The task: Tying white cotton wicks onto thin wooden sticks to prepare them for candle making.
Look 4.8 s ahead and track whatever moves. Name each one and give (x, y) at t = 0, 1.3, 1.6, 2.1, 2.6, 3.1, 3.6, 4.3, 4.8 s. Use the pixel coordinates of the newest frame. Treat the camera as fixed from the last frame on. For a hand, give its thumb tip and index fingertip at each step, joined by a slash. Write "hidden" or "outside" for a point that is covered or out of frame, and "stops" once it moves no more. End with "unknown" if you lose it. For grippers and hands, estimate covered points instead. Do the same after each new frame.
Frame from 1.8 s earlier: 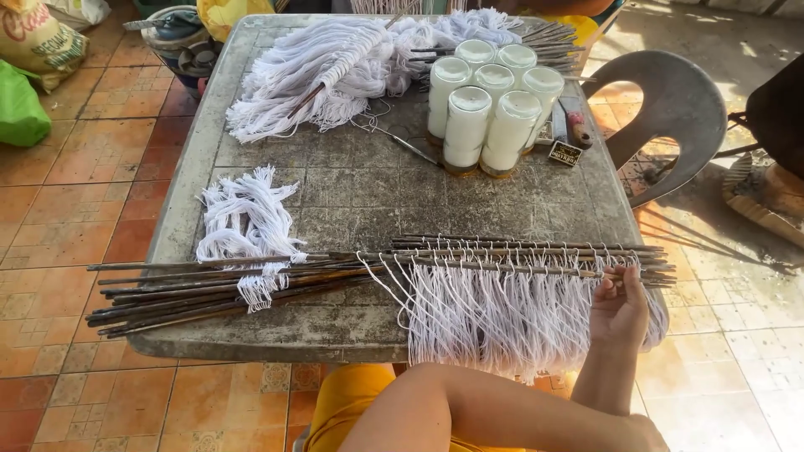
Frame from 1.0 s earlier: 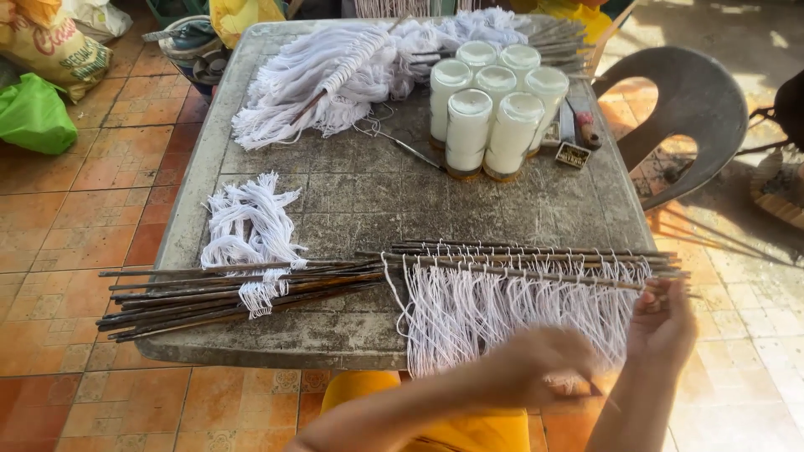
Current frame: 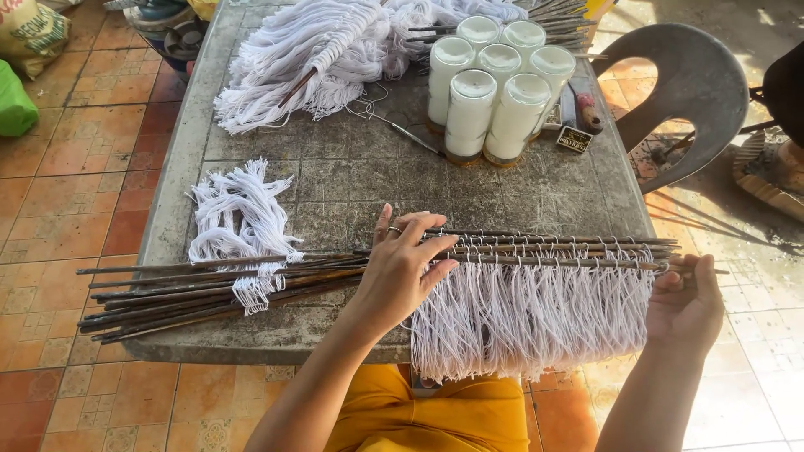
wooden stick with evenly spaced white wicks: (565, 262) (565, 268) (574, 265) (568, 262) (567, 256) (564, 253) (562, 253) (560, 248) (559, 248)
left hand: (454, 266)/(455, 244) (453, 265)/(452, 245) (396, 263)/(403, 240) (394, 264)/(402, 255) (390, 258)/(403, 255) (389, 256)/(402, 254) (385, 259)/(397, 256) (392, 260)/(403, 254) (401, 258)/(410, 252)
right hand: (707, 259)/(693, 261) (708, 267)/(694, 269) (733, 266)/(718, 270) (732, 269)/(723, 270) (613, 282)/(620, 261) (619, 283)/(619, 259) (615, 280)/(622, 255) (603, 273)/(607, 249) (465, 282)/(460, 259)

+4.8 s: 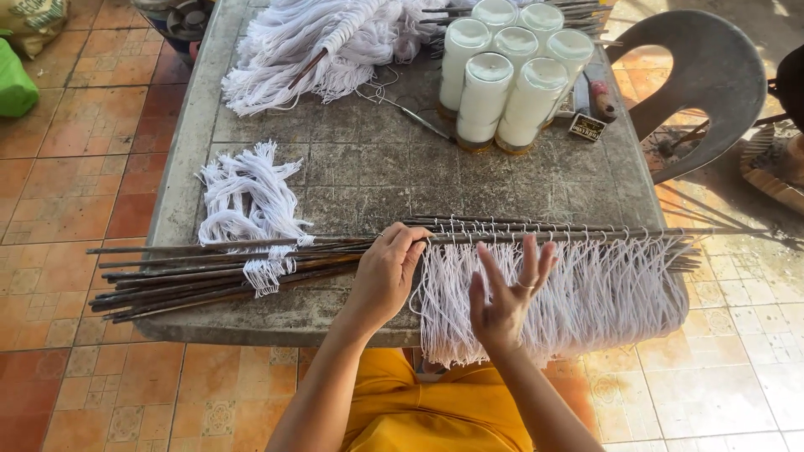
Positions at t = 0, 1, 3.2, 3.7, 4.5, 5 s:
wooden stick with evenly spaced white wicks: (584, 235) (585, 242) (614, 279) (547, 235) stops
left hand: (421, 243)/(430, 237) (423, 247)/(434, 240) (446, 263)/(455, 257) (435, 223)/(440, 216) (478, 251)/(468, 217) (277, 253)/(270, 242)
right hand: (484, 268)/(480, 245) (488, 275)/(507, 249) (694, 298)/(761, 289) (575, 227)/(606, 206) (562, 228)/(593, 204) (328, 241)/(327, 227)

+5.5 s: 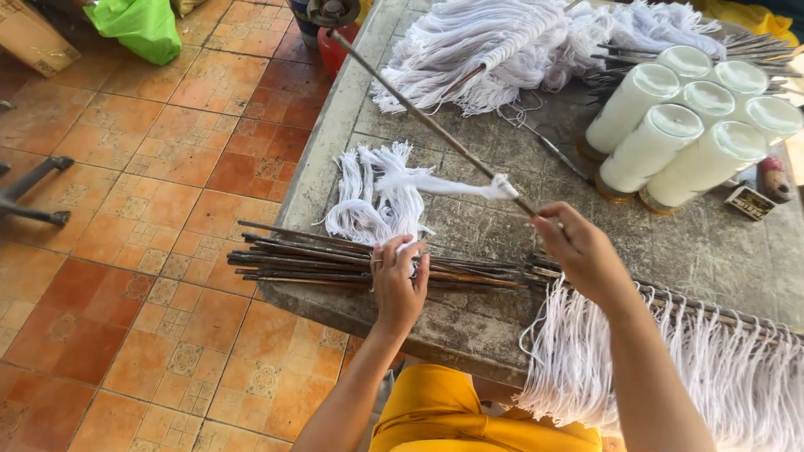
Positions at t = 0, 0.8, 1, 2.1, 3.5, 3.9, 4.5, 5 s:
wooden stick with a small bunch of white wicks: (446, 134) (513, 178) (494, 192) (500, 225) (516, 232) (495, 224) (500, 219) (504, 221)
left hand: (431, 258)/(427, 246) (612, 354)/(610, 299) (634, 322)/(629, 304) (628, 318)/(610, 290) (568, 294)/(572, 299) (599, 325)/(603, 327) (554, 291)/(559, 286) (572, 306)/(571, 307)
right hand: (539, 232)/(532, 226) (651, 311)/(647, 308) (642, 323)/(639, 304) (648, 342)/(641, 332) (645, 337)/(642, 333) (618, 328)/(614, 325) (622, 324)/(622, 323) (624, 325)/(626, 325)

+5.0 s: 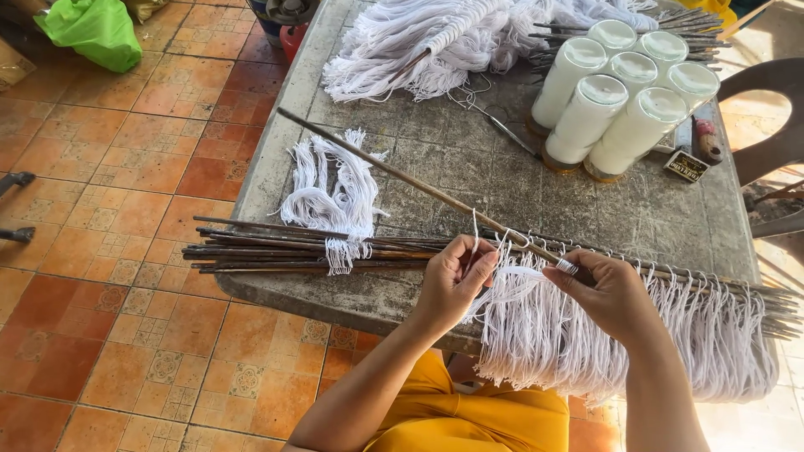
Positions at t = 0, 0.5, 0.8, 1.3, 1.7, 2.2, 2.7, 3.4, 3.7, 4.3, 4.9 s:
wooden stick with a small bunch of white wicks: (430, 190) (431, 192) (427, 174) (410, 200) (454, 214) (462, 208) (465, 220) (455, 232) (432, 220) (411, 190) (430, 198)
left hand: (493, 264)/(494, 265) (502, 279)/(503, 276) (516, 304)/(514, 306) (502, 262)/(501, 250) (379, 197)/(393, 200) (402, 215)/(391, 200) (443, 227)/(455, 232) (443, 234)/(448, 223) (436, 217)/(450, 225) (514, 268)/(515, 244) (491, 259)/(496, 258)
right hand: (548, 281)/(553, 282) (551, 279)/(552, 276) (539, 271)/(540, 266) (538, 286)/(541, 282) (581, 307)/(578, 309) (586, 311)/(585, 289) (617, 296)/(598, 302) (614, 299)/(598, 304) (586, 288)/(579, 284) (550, 288)/(548, 282) (549, 288)/(546, 281)

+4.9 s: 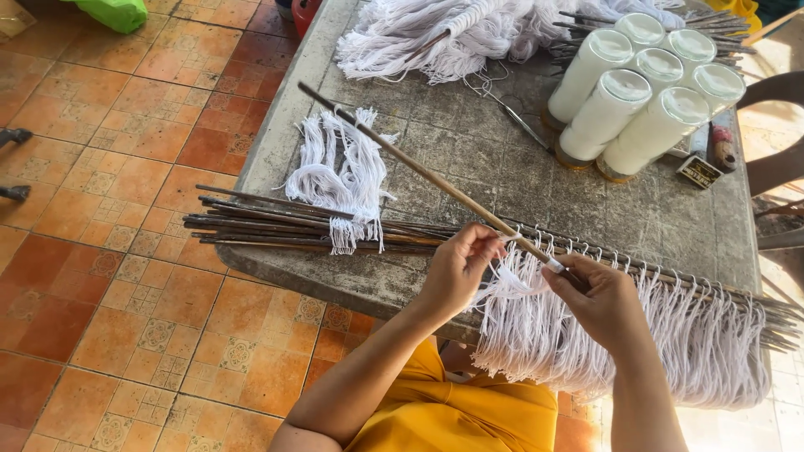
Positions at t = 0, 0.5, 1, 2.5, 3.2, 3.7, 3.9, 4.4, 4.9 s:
wooden stick with a small bunch of white wicks: (437, 182) (463, 205) (473, 207) (472, 200) (435, 179) (460, 193) (460, 193) (460, 192) (464, 198)
left hand: (496, 248)/(500, 248) (374, 180)/(383, 179) (393, 190)/(392, 183) (401, 201)/(399, 200) (488, 236)/(498, 236) (405, 193)/(420, 191) (415, 197)/(404, 184) (412, 198)/(392, 180) (401, 193)/(406, 177)
right hand: (551, 282)/(548, 275) (584, 303)/(582, 289) (592, 301)/(600, 282) (592, 295)/(592, 281) (570, 284)/(567, 285) (580, 289)/(580, 284) stops

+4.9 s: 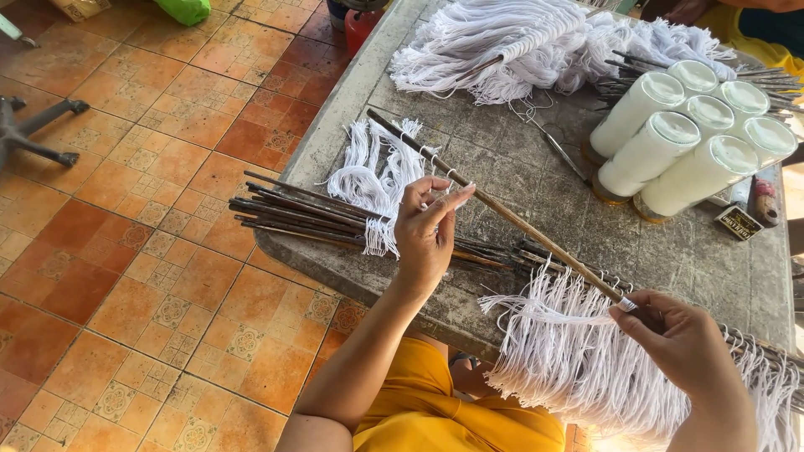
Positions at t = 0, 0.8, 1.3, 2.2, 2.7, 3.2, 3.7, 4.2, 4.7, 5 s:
left hand: (453, 200)/(465, 185) (447, 203)/(461, 186) (438, 203)/(452, 183) (411, 194)/(422, 171) (417, 201)/(427, 179) (435, 206)/(438, 192) (484, 232)/(495, 235) (439, 203)/(438, 192) (471, 220)/(462, 203) (452, 209)/(451, 194)
right hand: (616, 321)/(617, 313) (614, 324)/(614, 314) (617, 325)/(617, 312) (623, 324)/(622, 308) (631, 324)/(633, 307) (627, 326)/(628, 310) (617, 323)/(615, 311) (628, 322)/(628, 312) (627, 319)/(629, 308) (632, 322)/(629, 315)

